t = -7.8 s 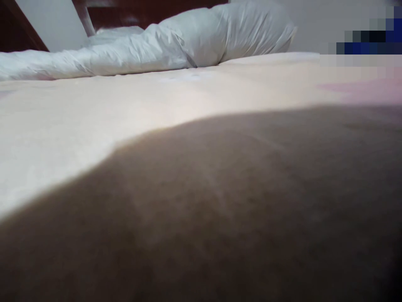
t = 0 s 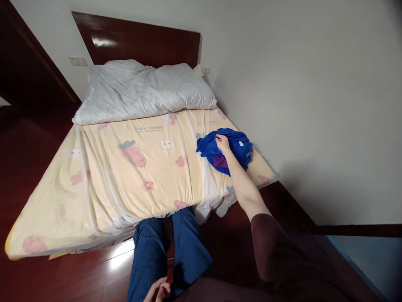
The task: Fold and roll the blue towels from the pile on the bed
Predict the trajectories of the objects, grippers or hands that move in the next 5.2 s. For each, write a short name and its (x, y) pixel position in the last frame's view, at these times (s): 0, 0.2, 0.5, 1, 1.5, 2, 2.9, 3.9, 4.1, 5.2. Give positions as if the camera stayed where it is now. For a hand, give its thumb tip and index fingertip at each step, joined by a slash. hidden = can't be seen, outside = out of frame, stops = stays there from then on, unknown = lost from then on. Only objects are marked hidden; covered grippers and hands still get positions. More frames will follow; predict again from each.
blue towel: (220, 141) (210, 137) (131, 206) (129, 256) outside outside (88, 237) (123, 185) (116, 162) (145, 191)
right hand: (214, 139)/(213, 135) (185, 152)/(179, 148) (138, 242)/(134, 244) outside (199, 295)/(202, 289) (206, 281)/(206, 279) (219, 189)/(215, 187) (204, 146)/(202, 143) (203, 150)/(201, 147) (201, 199)/(198, 198)

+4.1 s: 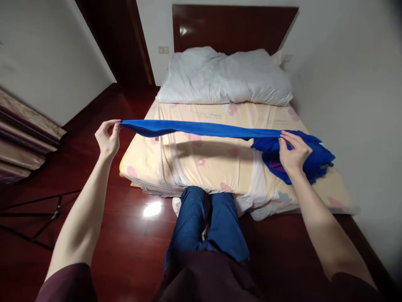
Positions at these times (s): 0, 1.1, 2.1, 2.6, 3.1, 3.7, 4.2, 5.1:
blue towel: (200, 128) (199, 162) stops
left hand: (118, 123)/(119, 121) (149, 177)/(150, 175) (169, 147)/(162, 141) (164, 162)/(161, 154) (193, 195)/(194, 186) (199, 185)/(200, 183) (198, 181)/(199, 180) (198, 178)/(203, 172)
right hand: (281, 138)/(278, 135) (248, 188)/(245, 185) (230, 151)/(235, 148) (233, 168)/(238, 161) (230, 190)/(232, 181) (218, 209)/(215, 205) (219, 208)/(215, 205) (197, 147)/(198, 145)

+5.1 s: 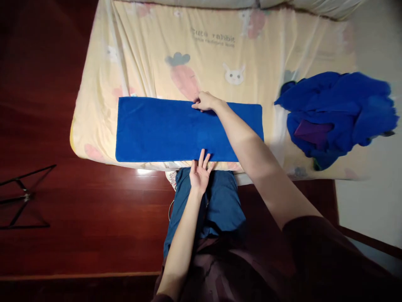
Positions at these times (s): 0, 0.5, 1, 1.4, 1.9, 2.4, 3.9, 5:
blue towel: (190, 130) (190, 130) (190, 130) (191, 129) (197, 126) hidden (260, 168) (210, 127)
left hand: (194, 159)/(202, 152) (195, 158)/(203, 151) (194, 158)/(201, 149) (192, 159)/(202, 151) (191, 160)/(197, 164) unknown
right hand: (190, 107)/(193, 103) (192, 108)/(194, 101) (189, 100)/(194, 98) (192, 97)/(190, 94) (196, 81)/(202, 80) unknown

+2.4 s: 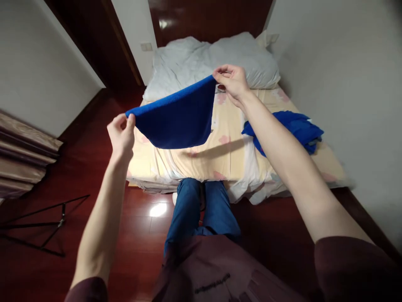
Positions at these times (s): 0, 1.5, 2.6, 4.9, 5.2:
blue towel: (177, 116) (192, 145) (197, 148) (197, 146) (197, 142)
left hand: (136, 112)/(135, 121) (163, 112)/(158, 113) (179, 166)/(177, 170) (184, 134)/(179, 133) (176, 129)/(174, 126)
right hand: (206, 75)/(214, 74) (229, 111)/(234, 110) (219, 165)/(222, 163) (212, 130)/(215, 128) (215, 126)/(217, 124)

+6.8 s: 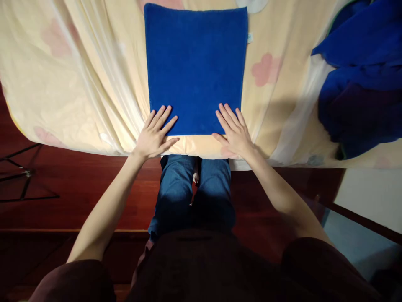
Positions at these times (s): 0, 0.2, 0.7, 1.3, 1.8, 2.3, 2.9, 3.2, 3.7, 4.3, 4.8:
blue towel: (195, 72) (195, 72) (196, 70) (195, 75) (196, 75) (195, 75) (195, 76) (195, 75) (196, 76) (195, 90) (195, 90)
left hand: (179, 139)/(181, 116) (171, 137)/(172, 119) (157, 125)/(161, 118) (153, 122)/(153, 122) (153, 119)/(152, 118) (156, 120)/(152, 113) (169, 132)/(163, 119) (169, 129)/(162, 114) (157, 123)/(158, 117) (150, 121)/(153, 118) (153, 126)/(152, 119)
right hand: (213, 134)/(210, 112) (226, 133)/(220, 117) (238, 127)/(227, 115) (241, 118)/(237, 119) (240, 117)/(237, 115) (239, 116)/(238, 113) (231, 125)/(231, 115) (234, 125)/(231, 112) (240, 119)/(235, 111) (241, 118)/(238, 117) (240, 122)/(238, 111)

